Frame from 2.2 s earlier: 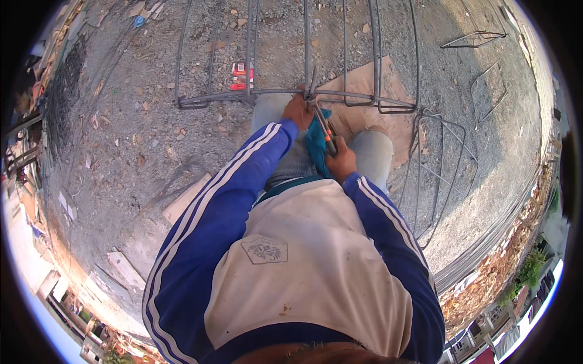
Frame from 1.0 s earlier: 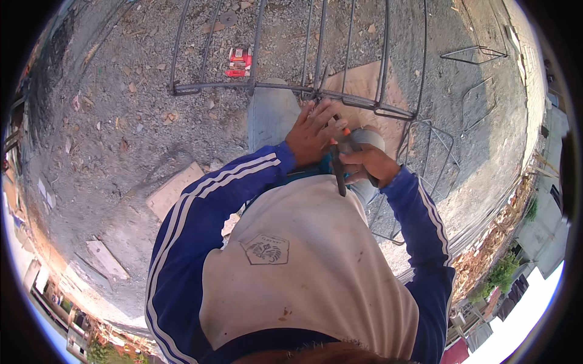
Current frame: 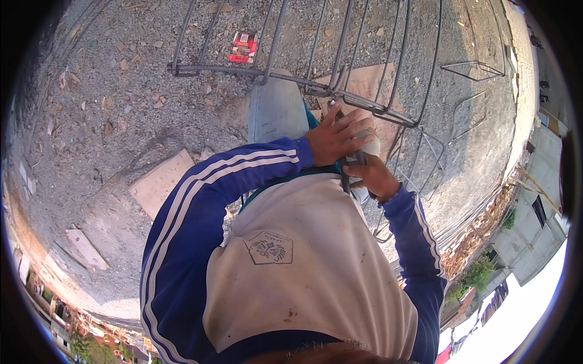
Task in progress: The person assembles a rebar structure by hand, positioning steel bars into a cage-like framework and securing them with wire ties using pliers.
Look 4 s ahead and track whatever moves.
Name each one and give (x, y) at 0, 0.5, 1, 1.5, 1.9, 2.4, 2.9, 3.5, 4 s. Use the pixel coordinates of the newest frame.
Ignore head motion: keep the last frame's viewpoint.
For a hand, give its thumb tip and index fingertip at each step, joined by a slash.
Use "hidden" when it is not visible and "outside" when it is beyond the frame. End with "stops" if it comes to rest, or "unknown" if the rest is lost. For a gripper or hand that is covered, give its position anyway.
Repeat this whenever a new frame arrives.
pliers with orange-banded handles: (349, 157) (354, 153) (354, 152) (381, 110) (364, 84) (370, 104) (329, 133) (314, 126) (297, 128)
left hand: (352, 150)/(372, 137) (354, 144)/(375, 133) (356, 143)/(372, 133) (372, 118)/(382, 92) (350, 34)/(342, 41) (348, 31)/(339, 38) (342, 24)/(330, 30) (339, 21)/(325, 27) (334, 19)/(320, 26)
right hand: (347, 167)/(344, 160) (354, 169)/(351, 158) (355, 166)/(354, 157) (408, 121)/(402, 94) (402, 79)/(396, 68) (401, 130)/(406, 124) (328, 165)/(339, 153) (313, 149)/(323, 137) (288, 153)/(297, 145)

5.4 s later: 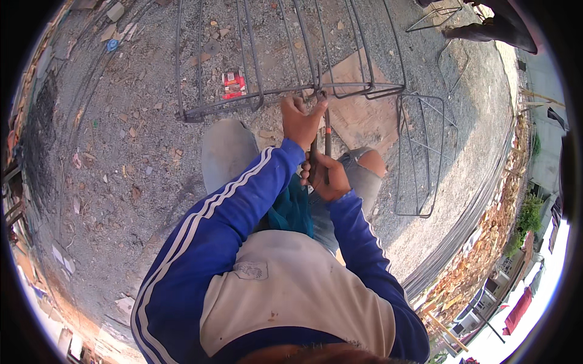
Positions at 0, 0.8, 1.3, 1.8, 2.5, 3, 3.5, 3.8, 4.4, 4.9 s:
pliers with orange-banded handles: (324, 135) (337, 135) (331, 129) (324, 131) (331, 140) (331, 130) (335, 131) (321, 135) (322, 148) (324, 153)
left hand: (319, 101)/(302, 103) (334, 103)/(337, 116) (309, 90)/(340, 102) (326, 97)/(333, 104) (327, 98)/(332, 116) (315, 99)/(328, 108) (324, 95)/(324, 107) (309, 95)/(323, 103) (295, 101)/(310, 102) (329, 112)/(323, 109)
right hand: (318, 151)/(306, 157) (329, 149)/(343, 145) (326, 150)/(325, 156) (312, 154)/(317, 160) (325, 158)/(326, 152) (351, 141)/(323, 149) (341, 148)/(322, 154) (333, 149)/(305, 149) (328, 168)/(311, 172) (330, 174)/(318, 176)

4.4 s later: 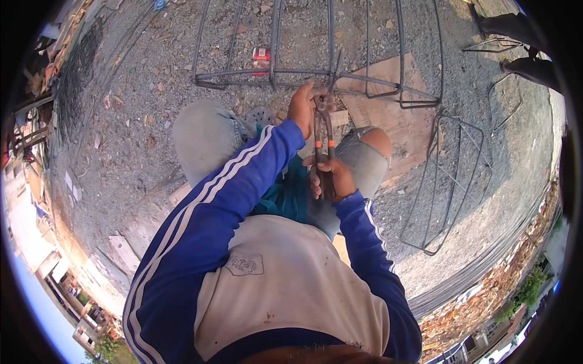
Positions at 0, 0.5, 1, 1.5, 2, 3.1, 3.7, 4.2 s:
pliers with orange-banded handles: (323, 141) (325, 147) (315, 51) (305, 35) stops
short piece of tie wire: (335, 76) (332, 74) (301, 75) (258, 79) (281, 90) (292, 64) stops
left hand: (310, 86)/(328, 91) (339, 103)/(335, 99) (224, 72)/(235, 63) (260, 79)/(262, 70) (285, 88)/(291, 82) (284, 73)/(270, 74) (273, 91)/(263, 79) (275, 88)/(264, 84)
right hand: (324, 164)/(307, 164) (325, 172)/(314, 170) (318, 71)/(327, 55) (277, 78)/(275, 59) (293, 96)/(286, 102) (300, 74)/(305, 71) (301, 76)/(302, 71) (299, 75)/(300, 70)

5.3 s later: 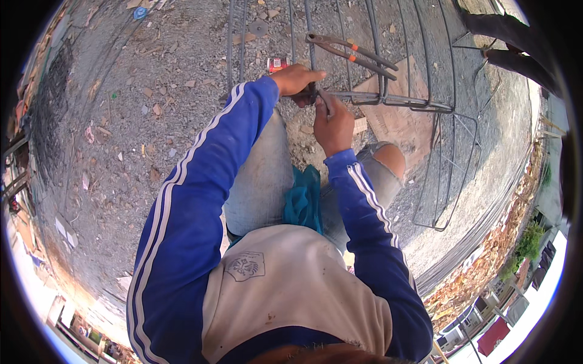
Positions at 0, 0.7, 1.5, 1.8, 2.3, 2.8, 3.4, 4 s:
pliers with orange-banded handles: (352, 53) (352, 53) (352, 53) (352, 53) (352, 53) (366, 64) (334, 144) (334, 142)
left hand: (325, 73)/(312, 92) (326, 75)/(310, 95) (327, 78)/(311, 86) (327, 78)/(314, 90) (321, 94)/(309, 95) stops
right hand: (317, 102)/(321, 95) (314, 104)/(325, 104) (314, 103)/(315, 103) (315, 97)/(319, 105) (341, 84)/(357, 71) (366, 84)/(365, 76) (341, 157)/(332, 139) (340, 151)/(330, 136)

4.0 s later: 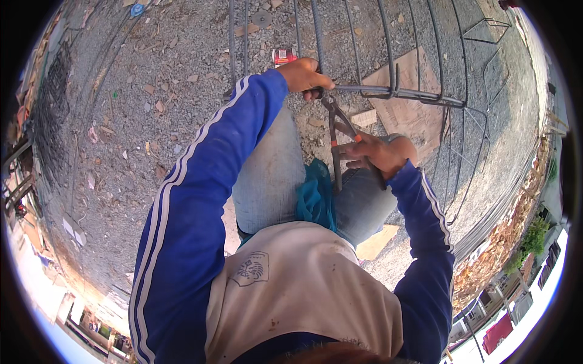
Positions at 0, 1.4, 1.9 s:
pliers with orange-banded handles: (344, 138) (341, 137) (328, 148)
right hand: (350, 148)/(340, 131) (337, 150)/(333, 145) (333, 149)/(316, 147)

